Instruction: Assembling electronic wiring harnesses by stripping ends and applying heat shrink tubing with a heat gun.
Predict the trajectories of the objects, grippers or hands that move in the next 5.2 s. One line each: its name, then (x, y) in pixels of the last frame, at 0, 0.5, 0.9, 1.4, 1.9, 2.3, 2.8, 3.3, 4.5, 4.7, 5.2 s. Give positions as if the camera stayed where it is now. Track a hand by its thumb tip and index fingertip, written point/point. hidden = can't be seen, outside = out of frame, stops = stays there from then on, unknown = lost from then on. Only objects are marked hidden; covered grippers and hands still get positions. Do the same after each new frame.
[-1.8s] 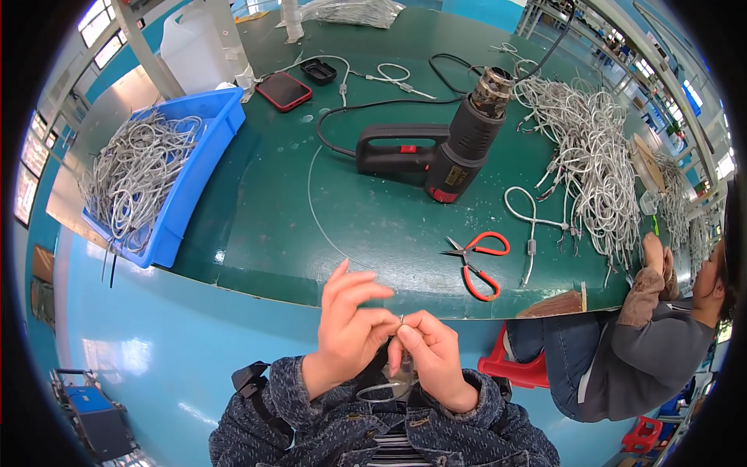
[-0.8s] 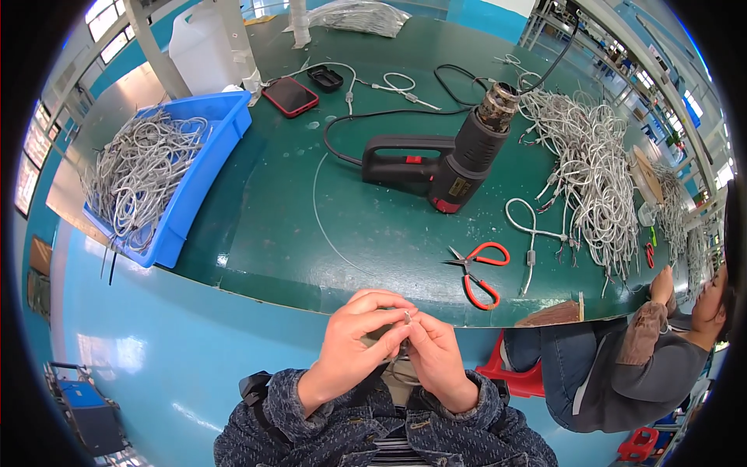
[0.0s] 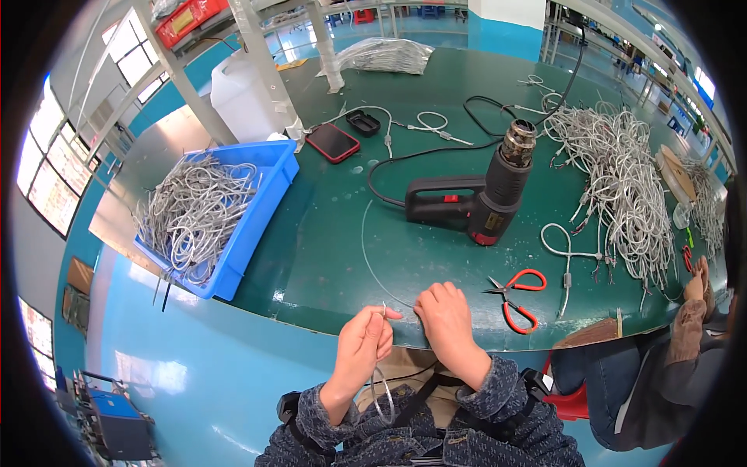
red-handled scissors: (514, 294) (514, 294) (512, 294) (481, 322) (445, 343) (448, 342) (450, 342) (448, 342) (456, 332) (456, 331) (448, 329)
grey cable harness: (378, 374) (394, 376) (393, 375) (391, 374) (401, 377) (401, 376) (402, 377) (400, 376) (407, 367) (411, 365) (414, 365)
long clear heat shrink tube: (369, 266) (374, 286) (370, 286) (366, 287) (374, 290) (375, 288) (374, 288) (376, 287) (373, 275) stops
left hand: (378, 312)/(396, 317) (424, 328)/(424, 326) (423, 323)/(421, 320) (416, 316)/(419, 317) (422, 315)/(425, 315) (423, 315)/(429, 314) (424, 317)/(430, 316) (424, 317)/(429, 316) (428, 307)/(431, 309) stops
right hand: (419, 309)/(422, 303) (438, 334)/(439, 326) (517, 305)/(510, 282) (485, 327)/(480, 298) (430, 347)/(441, 323) (430, 348)/(439, 321) (432, 347)/(439, 320) (430, 345)/(439, 320) (439, 336)/(453, 320) (441, 334)/(457, 316) (435, 332)/(449, 313)

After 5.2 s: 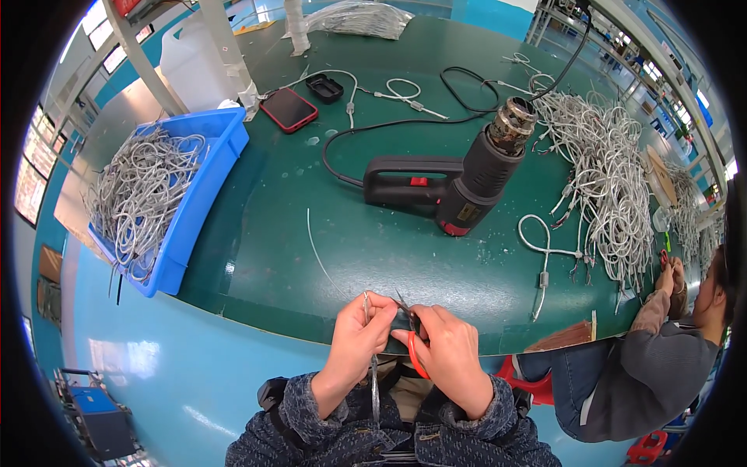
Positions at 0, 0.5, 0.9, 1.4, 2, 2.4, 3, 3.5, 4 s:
red-handled scissors: (413, 333) (420, 324) (427, 320) (453, 325) (494, 289) stops
grey cable harness: (375, 371) (352, 375) (335, 373) (341, 369) (343, 370) (346, 375) (356, 388) (358, 399) (357, 403)
long clear heat shrink tube: (323, 270) (322, 267) (294, 283) (294, 289) (301, 296) stops
left hand: (390, 305)/(392, 308) (384, 301)/(387, 299) (371, 289)/(378, 278) (371, 296)/(378, 291) (340, 295)/(360, 307) (343, 306)/(358, 318) (366, 328)/(374, 337) (376, 344)/(381, 351) (379, 349)/(383, 353)
right hand: (398, 335)/(414, 314) (404, 328)/(424, 309) (429, 322)/(440, 307) (451, 328)/(456, 309) (452, 310)/(449, 300) (432, 309)/(431, 299) (428, 316)/(429, 314) (411, 335)/(407, 329) (410, 338)/(402, 336)

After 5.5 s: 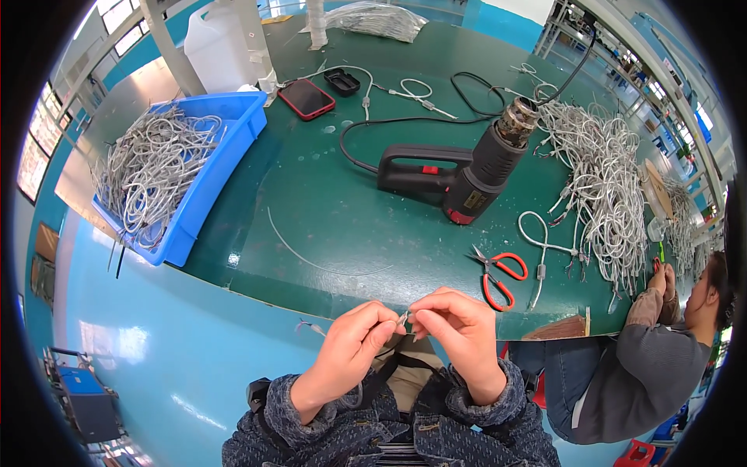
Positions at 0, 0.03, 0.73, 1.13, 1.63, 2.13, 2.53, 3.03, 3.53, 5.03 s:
grey cable harness: (362, 379) (362, 380) (353, 372) (359, 362) (369, 355) (369, 353) (371, 354) (371, 372) (377, 351) (362, 342)
left hand: (394, 323)/(396, 330) (393, 323)/(395, 331) (377, 313)/(387, 323) (373, 304)/(379, 309) (378, 311)/(381, 310) (387, 318)/(388, 316) (388, 321)/(390, 320) (386, 325)/(394, 324) (389, 324)/(391, 323) (379, 316)/(377, 315)
right hand: (420, 314)/(412, 309) (421, 313)/(413, 308) (475, 288)/(471, 272) (492, 283)/(490, 263) (402, 306)/(409, 292) (399, 308)/(411, 299) (400, 310)/(414, 304) (411, 317)/(426, 315) (409, 307)/(418, 301) (411, 306)/(408, 302)

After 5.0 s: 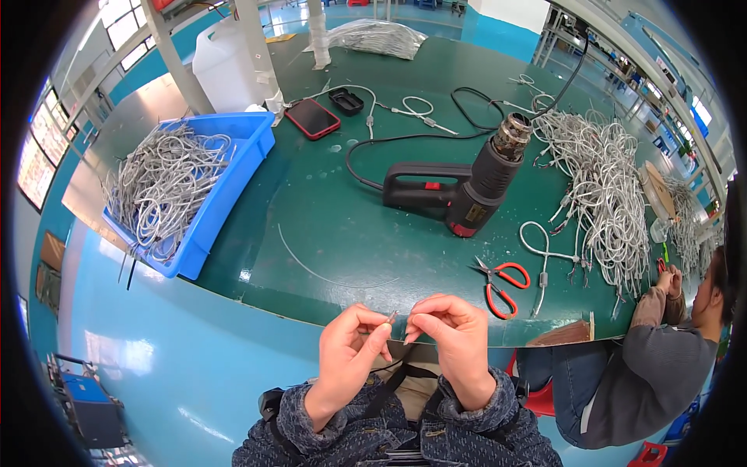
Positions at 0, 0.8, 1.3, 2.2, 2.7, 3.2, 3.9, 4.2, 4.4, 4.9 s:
grey cable harness: (371, 350) (372, 351) (371, 351) (374, 352) (382, 352) (403, 351) (404, 356) (402, 359) (405, 361) (406, 347)
left hand: (387, 326)/(385, 325) (391, 329)/(390, 325) (392, 331)/(392, 328) (393, 332)/(393, 327) (396, 339)/(390, 335) (390, 353)/(398, 330) (407, 327)/(417, 314) (409, 335)/(414, 327) (409, 342)/(419, 331) (416, 345)/(418, 324)
right hand: (417, 316)/(414, 312) (413, 316)/(407, 314) (410, 321)/(410, 317) (416, 320)/(414, 312) (404, 339)/(398, 330) (420, 325)/(415, 326) (411, 327)/(402, 328) (412, 335)/(404, 331) (414, 343)/(408, 340) (416, 335)/(412, 328)

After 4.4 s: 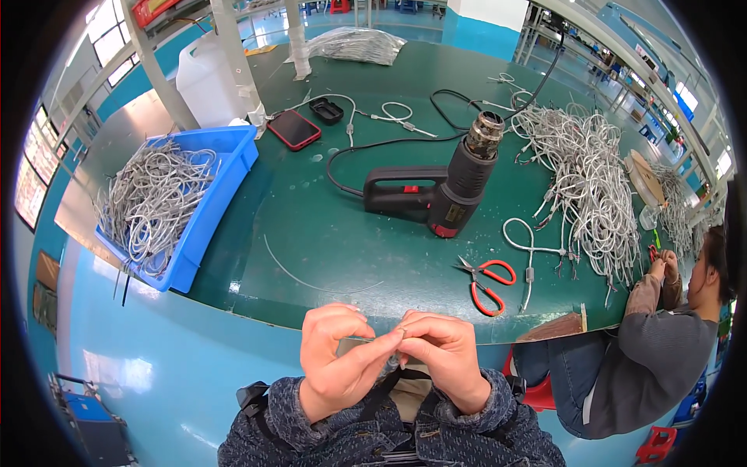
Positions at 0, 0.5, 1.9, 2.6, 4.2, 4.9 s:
red-handled scissors: (483, 279) (483, 279) (483, 279) (483, 279) (501, 202) (502, 202)
grey cable harness: (390, 362) (390, 348) (407, 124) (440, 133) (449, 141) (452, 142)
left hand: (392, 342)/(400, 331) (400, 346)/(399, 324) (415, 125)/(420, 120) (448, 133)/(454, 123) (457, 146)/(465, 133) (464, 148)/(472, 133)
right hand: (398, 344)/(392, 341) (399, 336)/(395, 329) (445, 295)/(444, 283) (440, 301)/(439, 291) (482, 201)/(475, 183) (490, 203)/(479, 180)

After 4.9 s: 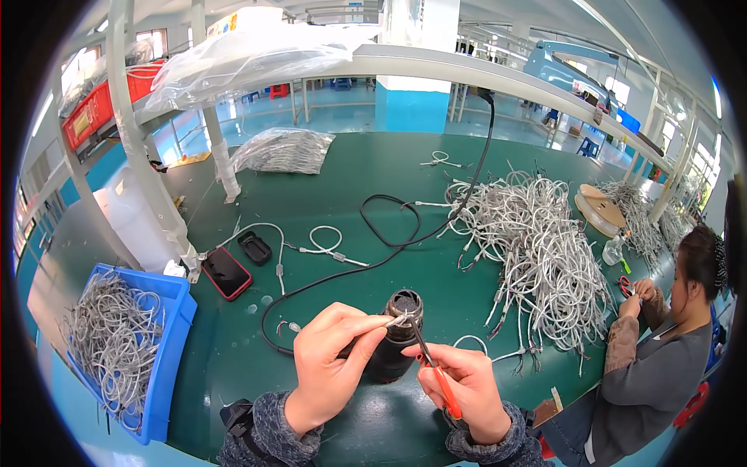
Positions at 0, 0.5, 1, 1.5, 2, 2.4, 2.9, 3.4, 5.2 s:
red-handled scissors: (434, 369) (433, 369) (430, 371) (473, 334) (425, 364) (413, 368) (417, 366) (417, 366) (460, 321)
grey cable harness: (366, 330) (366, 332) (363, 328) (360, 332) (335, 406) (341, 407) (342, 407) (342, 406) hidden
left hand: (381, 331)/(387, 316) (380, 332)/(388, 316) (378, 329)/(383, 316) (371, 328)/(375, 319) (346, 342)/(358, 330) (350, 346)/(360, 335) stops
right hand: (421, 373)/(406, 351) (417, 372)/(406, 347) (414, 375)/(405, 351) (483, 346)/(466, 310) (414, 375)/(412, 337) (399, 382)/(396, 343) (401, 379)/(398, 340) (403, 378)/(400, 339) (467, 333)/(456, 304)

